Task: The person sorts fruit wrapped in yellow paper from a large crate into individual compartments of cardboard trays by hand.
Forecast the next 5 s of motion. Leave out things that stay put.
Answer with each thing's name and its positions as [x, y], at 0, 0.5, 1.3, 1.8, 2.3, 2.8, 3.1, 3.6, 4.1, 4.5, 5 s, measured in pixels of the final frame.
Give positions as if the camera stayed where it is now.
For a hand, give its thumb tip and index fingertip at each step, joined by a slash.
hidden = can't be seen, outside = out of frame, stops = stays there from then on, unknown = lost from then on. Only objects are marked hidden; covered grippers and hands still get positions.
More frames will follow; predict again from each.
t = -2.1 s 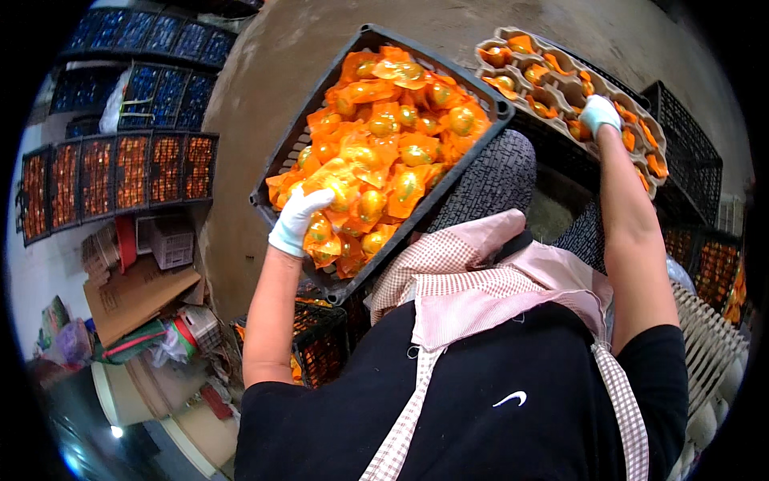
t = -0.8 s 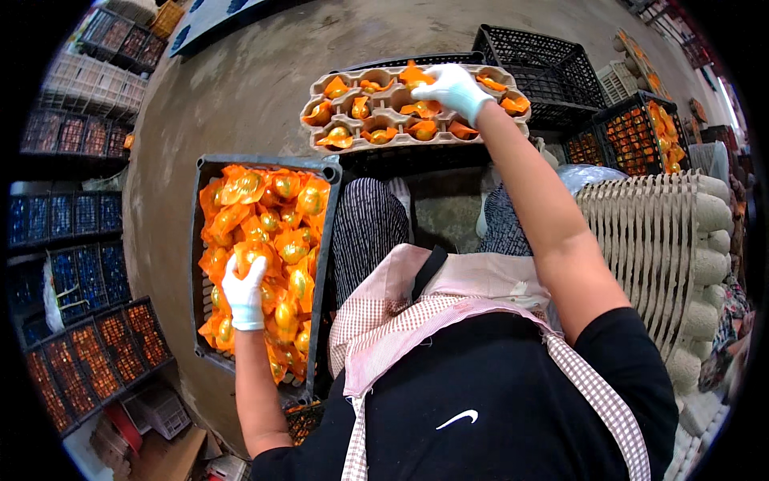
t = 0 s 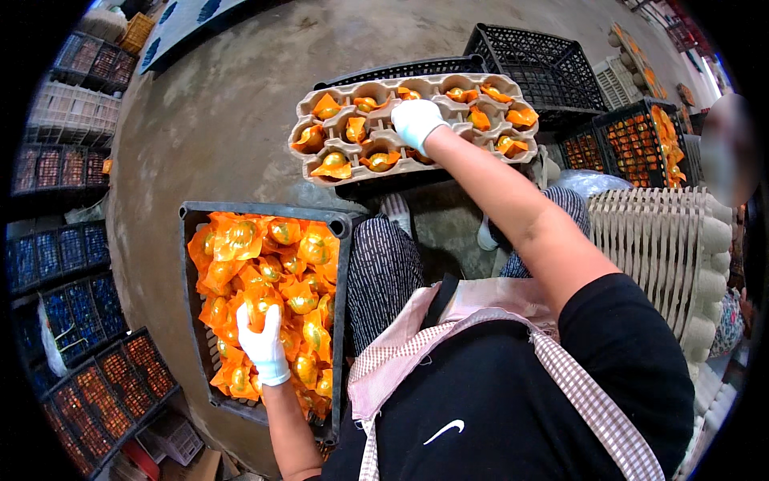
cardboard compartment tray: [415, 125] [415, 125] [493, 56] [545, 58] [557, 58] stops
cardboard compartment tray: hidden hidden hidden [522, 189] [522, 189] [522, 189] [509, 215] [530, 207] [533, 177] [434, 110] [423, 114]
fruit in orange wrapper: [260, 308] [259, 304] [246, 299] [245, 313] [251, 296] [248, 287] [246, 292] [253, 285] [255, 287] [248, 285] hidden
left hand: [273, 308]/[259, 298] [267, 301]/[258, 291] [246, 298]/[234, 289] [248, 308]/[240, 300] [258, 292]/[252, 286] [248, 280]/[240, 273] [243, 283]/[240, 276] [251, 280]/[243, 274] [253, 281]/[251, 274] [245, 280]/[239, 273] unknown
right hand: [402, 119]/[403, 120] [421, 158]/[417, 165] [519, 85]/[513, 82] [566, 76]/[561, 74] [556, 114]/[557, 110] [521, 234]/[532, 219] [531, 214]/[538, 209] [547, 251]/[553, 241] [577, 268]/[588, 248] [484, 79]/[459, 65] [521, 52]/[520, 42]

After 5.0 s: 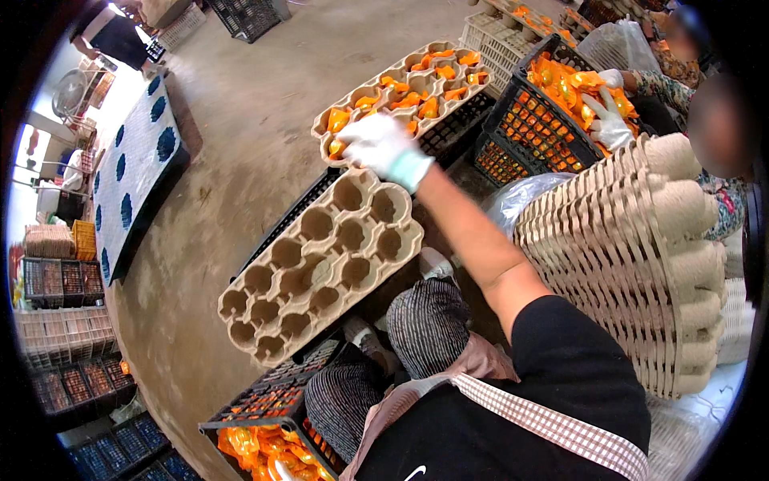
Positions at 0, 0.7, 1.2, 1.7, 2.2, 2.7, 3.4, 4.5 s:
fruit in orange wrapper: hidden [419, 79] [393, 107] [437, 208] [378, 329] [361, 317] [649, 342] [307, 260]
right hand: [349, 151]/[344, 138] [434, 72]/[439, 74] [392, 90]/[396, 90] [448, 180]/[446, 183] [364, 300]/[355, 316] [369, 335]/[346, 274] [677, 384]/[691, 326] [315, 265]/[309, 255]

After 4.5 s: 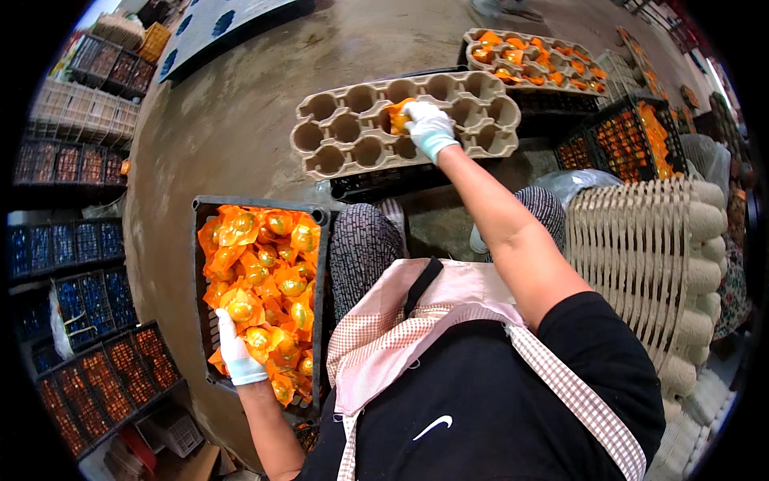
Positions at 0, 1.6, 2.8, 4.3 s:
fruit in orange wrapper: [244, 309] [465, 267] [573, 340] [556, 363]
fruit in orange wrapper: hidden hidden [482, 305] [523, 327]
left hand: [218, 309]/[236, 292] [438, 211]/[474, 234] [506, 298]/[511, 289] [553, 312]/[544, 309]
right hand: [408, 123]/[407, 112] [453, 309]/[473, 267] [570, 356]/[574, 339] [556, 381]/[558, 361]

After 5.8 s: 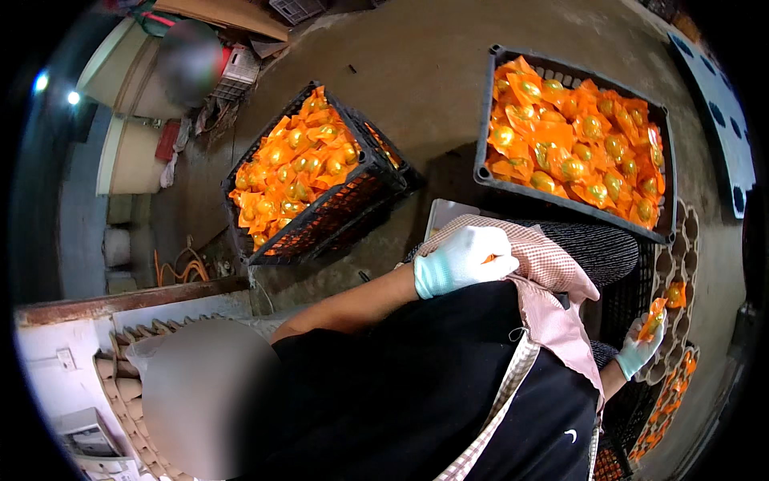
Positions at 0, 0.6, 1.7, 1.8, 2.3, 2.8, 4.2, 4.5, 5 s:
fruit in orange wrapper: [651, 321] [608, 238] [570, 150] [566, 142] hidden hidden hidden hidden hidden
fruit in orange wrapper: [490, 259] [510, 223] hidden hidden hidden hidden hidden hidden hidden
fruit in orange wrapper: hidden hidden hidden [592, 160] [594, 157] [651, 170] [581, 331] [553, 344] [554, 372]
left hand: [515, 267]/[505, 260] [533, 240]/[548, 199] [411, 94]/[409, 73] [451, 103]/[455, 83] [574, 160]/[578, 115] [576, 179]/[578, 147] [506, 112]/[496, 108] [526, 139]/[521, 124] [568, 141]/[589, 93]
right hand: [662, 326]/[663, 308] [613, 255]/[649, 207] [578, 166]/[591, 138] [585, 170]/[596, 146] [592, 169]/[605, 148] [634, 166]/[638, 157] [573, 332]/[612, 323] [547, 348]/[572, 332] [554, 379]/[561, 371]

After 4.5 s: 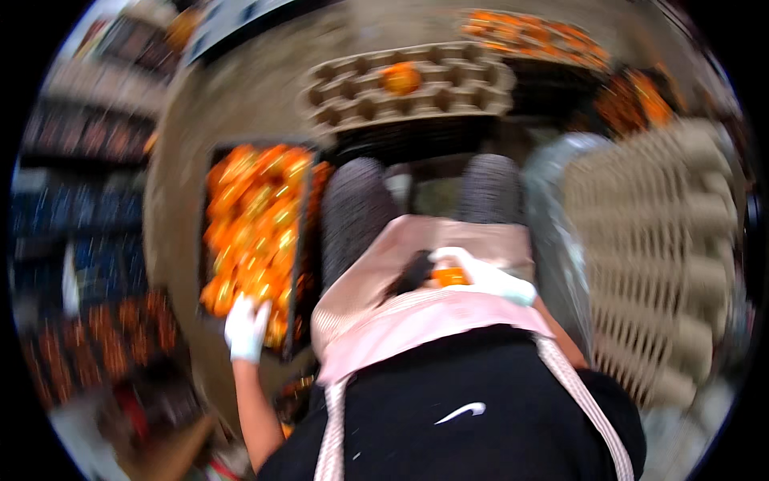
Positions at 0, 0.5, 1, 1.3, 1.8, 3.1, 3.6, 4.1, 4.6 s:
fruit in orange wrapper: [449, 277] [484, 262] [357, 100] [386, 55] [366, 71] stops
bunch of orange-wrapped fruit: hidden hidden hidden hidden [264, 233] [203, 246] [189, 221] [332, 71] [345, 63]
fruit in orange wrapper: hidden hidden hidden hidden hidden hidden hidden [371, 23] [394, 61]
left hand: [269, 306]/[258, 310] [268, 260]/[227, 231] [269, 241]/[241, 223] [270, 255]/[244, 226] [261, 250]/[245, 231] [216, 246]/[213, 232] [175, 232]/[202, 208] [309, 43]/[340, 49] [328, 42]/[343, 48]
right hand: [449, 292]/[436, 255] [495, 260]/[490, 245] [389, 92]/[381, 84] [412, 47]/[408, 39] [380, 71]/[379, 66] [384, 43]/[384, 39] [293, 98]/[286, 104] [381, 23]/[390, 19] [398, 61]/[400, 62]

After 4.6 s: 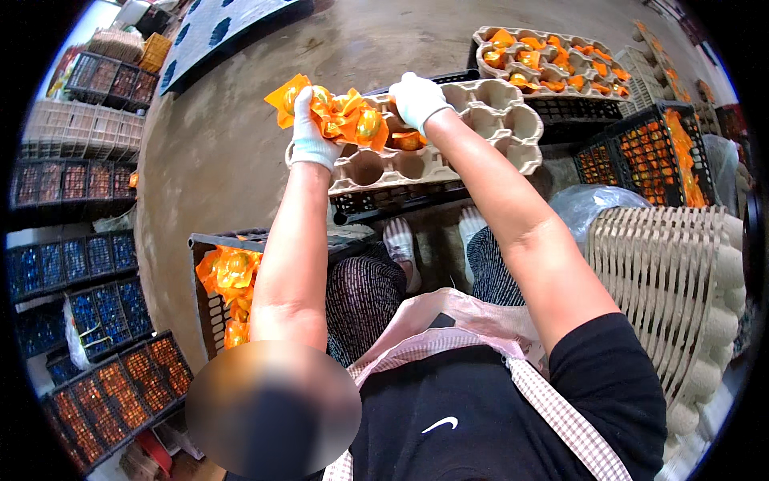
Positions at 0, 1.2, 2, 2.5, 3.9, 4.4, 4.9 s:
bunch of orange-wrapped fruit: [333, 114] [416, 121] [396, 126] [395, 122] [430, 125] [430, 125] [444, 130]
fruit in orange wrapper: [395, 103] hidden [451, 102] stops
fruit in orange wrapper: hidden hidden hidden [389, 97] [485, 91] stops
fruit in orange wrapper: hidden hidden hidden hidden hidden [438, 93] [464, 126]
fruit in orange wrapper: hidden hidden [359, 130] [356, 121] hidden hidden [322, 127]
left hand: [306, 86]/[327, 89] [423, 139]/[401, 128] [367, 139]/[355, 106] [414, 125]/[390, 94] [327, 123]/[327, 122] [351, 126]/[345, 121] [435, 137]/[418, 133]
right hand: [398, 100]/[400, 99] [468, 95]/[471, 87] [451, 79]/[451, 76] [395, 122]/[395, 83] [482, 91]/[483, 92] [437, 103]/[439, 92] [472, 130]/[473, 125]

